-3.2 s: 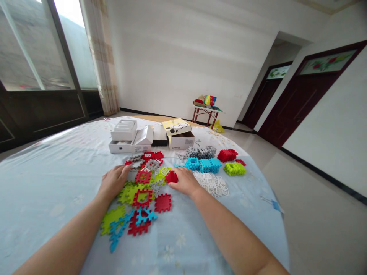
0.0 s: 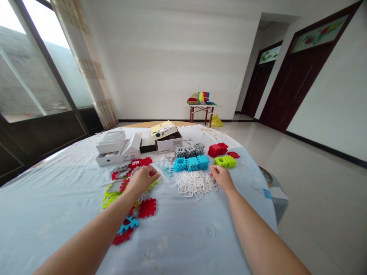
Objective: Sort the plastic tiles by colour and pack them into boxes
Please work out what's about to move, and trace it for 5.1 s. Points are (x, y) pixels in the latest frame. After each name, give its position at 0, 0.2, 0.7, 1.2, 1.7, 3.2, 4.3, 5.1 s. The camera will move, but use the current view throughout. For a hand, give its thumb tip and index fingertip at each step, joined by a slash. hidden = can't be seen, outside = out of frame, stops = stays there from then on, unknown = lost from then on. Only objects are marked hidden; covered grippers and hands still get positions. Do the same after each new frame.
white window tile: hidden hidden hidden (151, 176) (170, 174) hidden hidden hidden
lime green square tile: (154, 178) (154, 178) (154, 178) (154, 178) hidden (153, 182) (191, 157) (218, 161)
left hand: (159, 175)/(155, 178) (166, 167)/(160, 170) (155, 167)/(152, 171) (151, 177)/(147, 177) (170, 175)/(165, 178) (106, 179)/(108, 179) (109, 177)/(109, 180) (110, 178)/(110, 179)
right hand: (212, 168)/(210, 168) (212, 169)/(209, 169) (211, 169)/(209, 169) (211, 169)/(209, 170) (211, 169)/(208, 170) (159, 180)/(156, 177) (191, 162)/(192, 150) (220, 162)/(221, 158)

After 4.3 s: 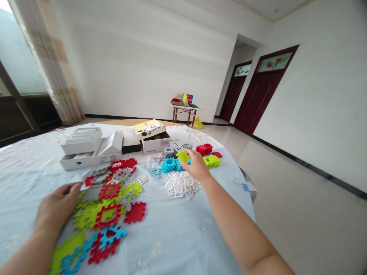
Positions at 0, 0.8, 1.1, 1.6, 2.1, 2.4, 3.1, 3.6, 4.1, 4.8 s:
lime green square tile: (183, 157) (206, 161) (205, 161) (206, 162) hidden hidden hidden hidden hidden hidden
grey triangular tile: (127, 200) (127, 200) (127, 200) (131, 205) (142, 183) (144, 180) (158, 162) hidden hidden hidden
right hand: (183, 162)/(184, 150) (207, 162)/(208, 158) (205, 158)/(205, 154) (127, 217)/(125, 205) (142, 187)/(140, 186) (151, 177)/(149, 178) (157, 158)/(156, 158) (137, 191)/(128, 190) (138, 187)/(133, 187) (139, 201)/(140, 188)

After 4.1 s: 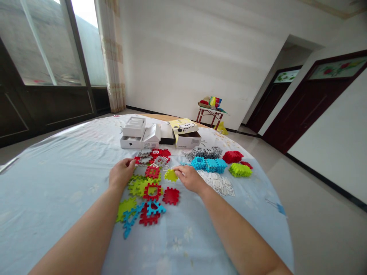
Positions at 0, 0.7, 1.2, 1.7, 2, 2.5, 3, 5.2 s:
red square tile: (171, 196) (171, 196) (171, 196) (171, 196) (171, 196) (171, 196) (179, 184) (245, 163)
lime green square tile: (171, 175) (174, 178) (226, 155) (245, 165) (242, 166) (242, 166) hidden hidden
right hand: (175, 174)/(170, 173) (173, 186)/(174, 176) (221, 159)/(225, 154) (246, 165)/(250, 166) (247, 160)/(246, 161) (183, 181)/(181, 178) (178, 189)/(178, 185) (252, 154)/(249, 156)

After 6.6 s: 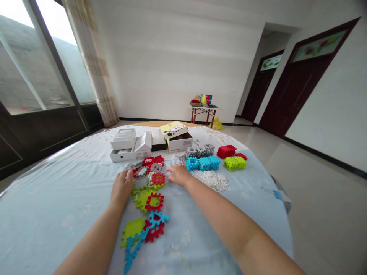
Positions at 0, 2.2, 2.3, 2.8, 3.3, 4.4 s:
white window tile: (166, 178) (166, 178) (166, 178) (170, 172) (196, 161) hidden
left hand: (131, 171)/(133, 170) (181, 167)/(179, 167) (175, 172)/(174, 171) (172, 176)/(172, 174) (199, 165)/(197, 163) (159, 168)/(156, 167)
right hand: (169, 178)/(165, 173) (227, 168)/(223, 168) stops

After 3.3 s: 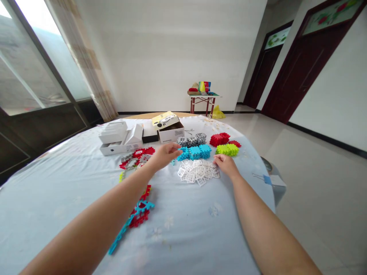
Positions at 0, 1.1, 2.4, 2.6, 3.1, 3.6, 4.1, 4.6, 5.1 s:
grey triangular tile: hidden hidden hidden hidden hidden (130, 159) (132, 160) (169, 141) (171, 137)
left hand: (183, 155)/(183, 153) (146, 160)/(144, 160) (158, 137)/(157, 138) (136, 143)/(135, 145) (126, 159)/(122, 155) (131, 164)/(130, 164) (134, 161)/(130, 159) (171, 145)/(167, 138) (173, 137)/(169, 135)

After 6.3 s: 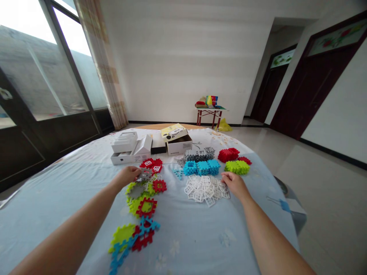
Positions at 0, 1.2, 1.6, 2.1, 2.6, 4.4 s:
grey cut-out square tile: (145, 176) (141, 176) (151, 158) (201, 147) (208, 148) hidden
left hand: (143, 170)/(140, 176) (141, 177)/(144, 173) (153, 164)/(151, 159) (203, 152)/(199, 146) (211, 148)/(204, 143) (134, 171)/(135, 170)

